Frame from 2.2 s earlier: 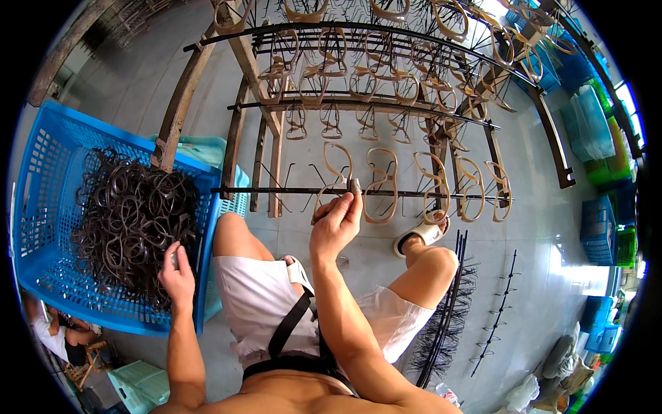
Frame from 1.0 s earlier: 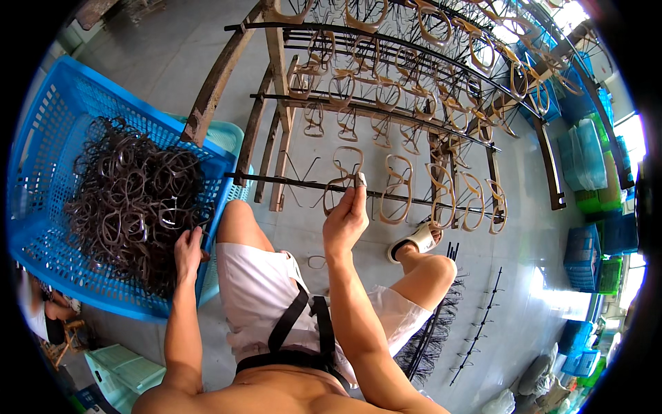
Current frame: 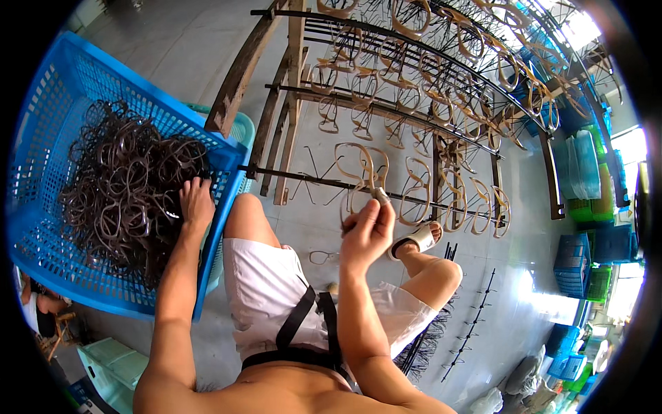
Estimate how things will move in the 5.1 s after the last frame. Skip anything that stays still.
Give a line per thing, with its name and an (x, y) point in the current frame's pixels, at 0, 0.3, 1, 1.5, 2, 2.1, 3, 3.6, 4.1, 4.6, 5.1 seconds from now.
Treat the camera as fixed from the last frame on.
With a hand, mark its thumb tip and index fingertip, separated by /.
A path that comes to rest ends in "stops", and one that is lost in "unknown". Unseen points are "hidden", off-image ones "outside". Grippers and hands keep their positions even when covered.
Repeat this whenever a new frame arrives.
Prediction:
brown eyeglass frame: (372, 184) (372, 184) (372, 184) (372, 184) (372, 184) (372, 184) (372, 184) (374, 196) (355, 190) stops
brown eyeglass frame: (355, 182) (338, 178) (327, 172) (315, 172) (317, 174) (321, 172) (321, 173) (329, 185) (318, 184) stops
brown eyeglass frame: hidden (206, 175) (226, 197) (228, 197) (228, 197) (227, 198) (216, 203) (226, 209) (294, 241) (520, 230) (479, 216)
left hand: (209, 191)/(207, 182) (196, 181)/(198, 176) (211, 208)/(214, 206) (213, 210)/(217, 209) (210, 206)/(218, 209) (208, 206)/(217, 209) (199, 207)/(210, 210) (207, 229)/(216, 227) (281, 274)/(282, 270) (178, 223)/(177, 211) (172, 216)/(155, 197)
right hand: (370, 203)/(370, 195) (341, 190)/(347, 182) (333, 185)/(328, 182) (318, 186)/(323, 174) (321, 187)/(333, 172) (327, 185)/(335, 172) (327, 176)/(325, 178) (328, 206)/(331, 202) (305, 266)/(294, 264) (523, 242)/(518, 239) (498, 224)/(494, 219)

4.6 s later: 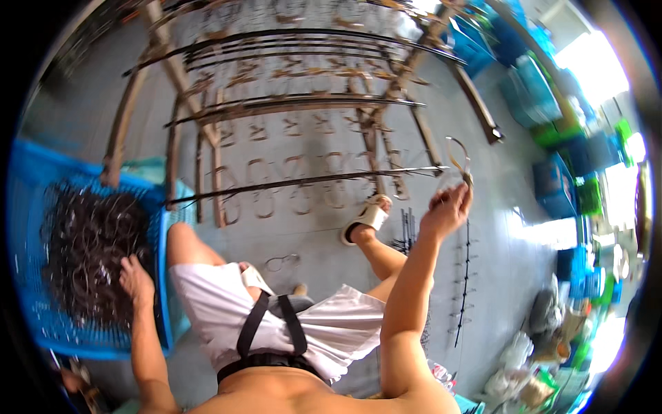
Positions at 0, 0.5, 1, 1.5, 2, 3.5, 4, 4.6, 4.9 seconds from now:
brown eyeglass frame: (455, 173) (409, 174) (411, 171) (405, 167) (409, 169) (417, 169) stops
brown eyeglass frame: hidden hidden (135, 246) (136, 250) (140, 246) (380, 167) (384, 169) (371, 170) (375, 172)
left hand: (134, 268)/(130, 258) (127, 263)/(109, 251) (134, 254)/(128, 245) (138, 254)/(138, 254) (137, 255)/(140, 254) (136, 266)/(136, 273) (129, 271)/(127, 265) (137, 268)/(135, 264) (136, 269)/(134, 267)
right hand: (462, 185)/(454, 184) (433, 175)/(426, 172) (433, 176)/(426, 173) (420, 174)/(414, 168) (425, 170)/(423, 165) (401, 163)/(394, 160) (401, 164)/(394, 162) (385, 170)/(379, 166) (389, 170)/(384, 167)

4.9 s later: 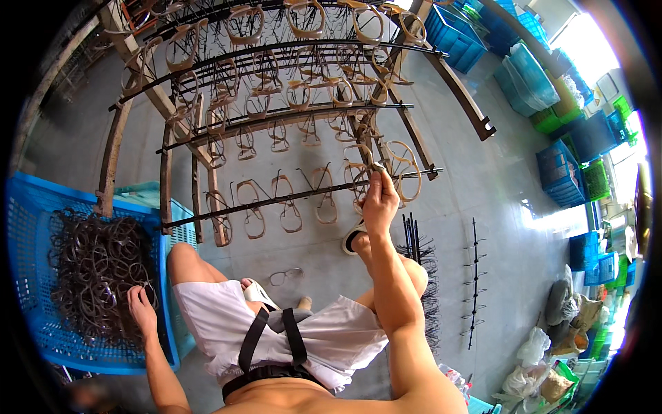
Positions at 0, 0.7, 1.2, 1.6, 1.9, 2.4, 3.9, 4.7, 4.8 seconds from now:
brown eyeglass frame: (144, 291) (147, 288) (133, 291) (152, 275) (172, 293) (219, 296) (321, 190) (322, 185) (322, 184)
brown eyeglass frame: hidden hidden hidden (153, 284) (176, 290) (214, 316) (156, 243) (169, 251) (169, 251)
left hand: (141, 290)/(139, 288) (148, 294)/(147, 292) (134, 292)/(133, 289) (165, 300)/(149, 288) (150, 283)/(168, 276) (227, 292)/(241, 284) (174, 223)/(176, 223) (170, 229)/(173, 227) (170, 229)/(173, 227)
right hand: (375, 175)/(370, 172) (377, 172)/(373, 165) (328, 192)/(348, 171) (167, 291)/(168, 282) (188, 299)/(187, 299) (229, 346)/(226, 336) (340, 194)/(336, 187) (338, 192)/(336, 182) (337, 192)/(334, 182)

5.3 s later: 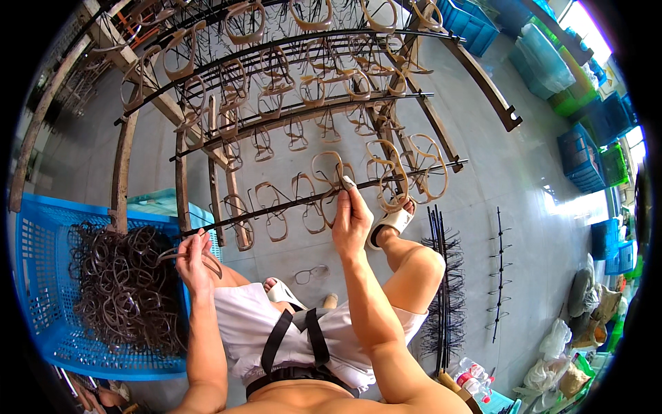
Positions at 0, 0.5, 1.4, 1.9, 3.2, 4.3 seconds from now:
brown eyeglass frame: (190, 261) (190, 260) (233, 307) (218, 306) (290, 197) (284, 199)
brown eyeglass frame: hidden hidden hidden hidden (173, 304) (199, 294)
left hand: (194, 238)/(197, 233) (194, 237)/(198, 232) (249, 314)/(257, 303) (210, 302)/(201, 296) (175, 300)/(165, 294) (198, 283)/(196, 275)
right hand: (343, 194)/(345, 182) (344, 192)/(346, 181) (241, 299)/(235, 275) (254, 289)/(252, 286) (307, 199)/(303, 197) (296, 213)/(314, 195)

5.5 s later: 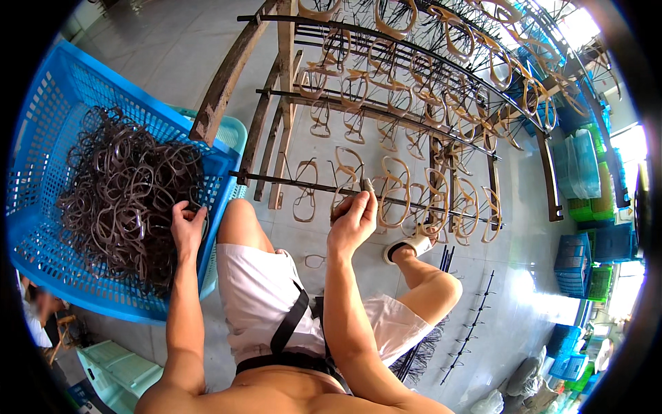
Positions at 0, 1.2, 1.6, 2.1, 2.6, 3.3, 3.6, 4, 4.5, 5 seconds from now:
brown eyeglass frame: (194, 209) (201, 200) (222, 239) (312, 183) (311, 172) (308, 177) (305, 175) (293, 176) (297, 177) (292, 175)
left hand: (202, 209)/(187, 203) (202, 206)/(202, 202) (214, 224)/(215, 218) (258, 203)/(260, 193) (293, 193)/(287, 190) (292, 187)/(284, 182) (288, 189)/(281, 184) (277, 188)/(281, 190) (278, 184)/(283, 190) (272, 181)/(278, 187)
right hand: (367, 192)/(356, 193) (346, 191)/(350, 180) (313, 229)/(335, 207) (321, 197)/(324, 187) (314, 198)/(323, 189) (310, 191)/(321, 183) (309, 192)/(313, 185) (299, 195)/(305, 182) (302, 195)/(313, 178) (296, 194)/(309, 175)

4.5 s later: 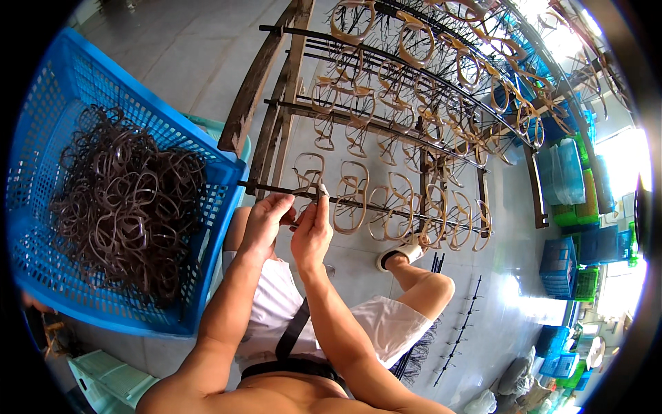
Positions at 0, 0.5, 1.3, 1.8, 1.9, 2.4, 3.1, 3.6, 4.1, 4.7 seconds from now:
black rod with wire clips: (376, 208) (376, 208) (376, 208) (376, 224) (370, 231) (366, 210) (372, 167) (384, 162) stops
brown eyeglass frame: (482, 225) (482, 225) (482, 225) (486, 246) (485, 253) (442, 224) hidden hidden hidden hidden
brown eyeglass frame: (460, 220) (460, 220) (460, 220) (461, 236) (461, 242) (420, 213) hidden hidden hidden hidden
brown eyeglass frame: (433, 215) (433, 215) (433, 215) (429, 227) (431, 234) (395, 200) hidden hidden hidden hidden
brown eyeglass frame: (399, 207) (399, 207) (399, 207) (390, 213) (394, 219) (367, 186) hidden hidden hidden hidden
brown eyeglass frame: (351, 198) (351, 198) (351, 198) (342, 197) (342, 199) (336, 170) hidden hidden hidden hidden
brown eyeglass frame: (306, 188) (300, 186) (287, 182) (285, 179) (282, 179) (301, 158) hidden hidden hidden hidden
left hand: (289, 196)/(294, 201) (283, 192)/(288, 198) (281, 155)/(278, 166) (251, 192)/(256, 179) (251, 192)/(257, 181) (277, 168)/(279, 161) (260, 148)/(260, 140) (268, 192)/(264, 193) (302, 238)/(302, 232) (283, 230)/(279, 225)
right hand: (311, 206)/(322, 190) (305, 204)/(318, 187) (478, 238)/(486, 227) (476, 254)/(479, 247) (472, 264)/(473, 259) (439, 242)/(438, 240) (431, 185)/(431, 184) (427, 230)/(438, 222) (379, 391)/(383, 395) (385, 376)/(384, 379)

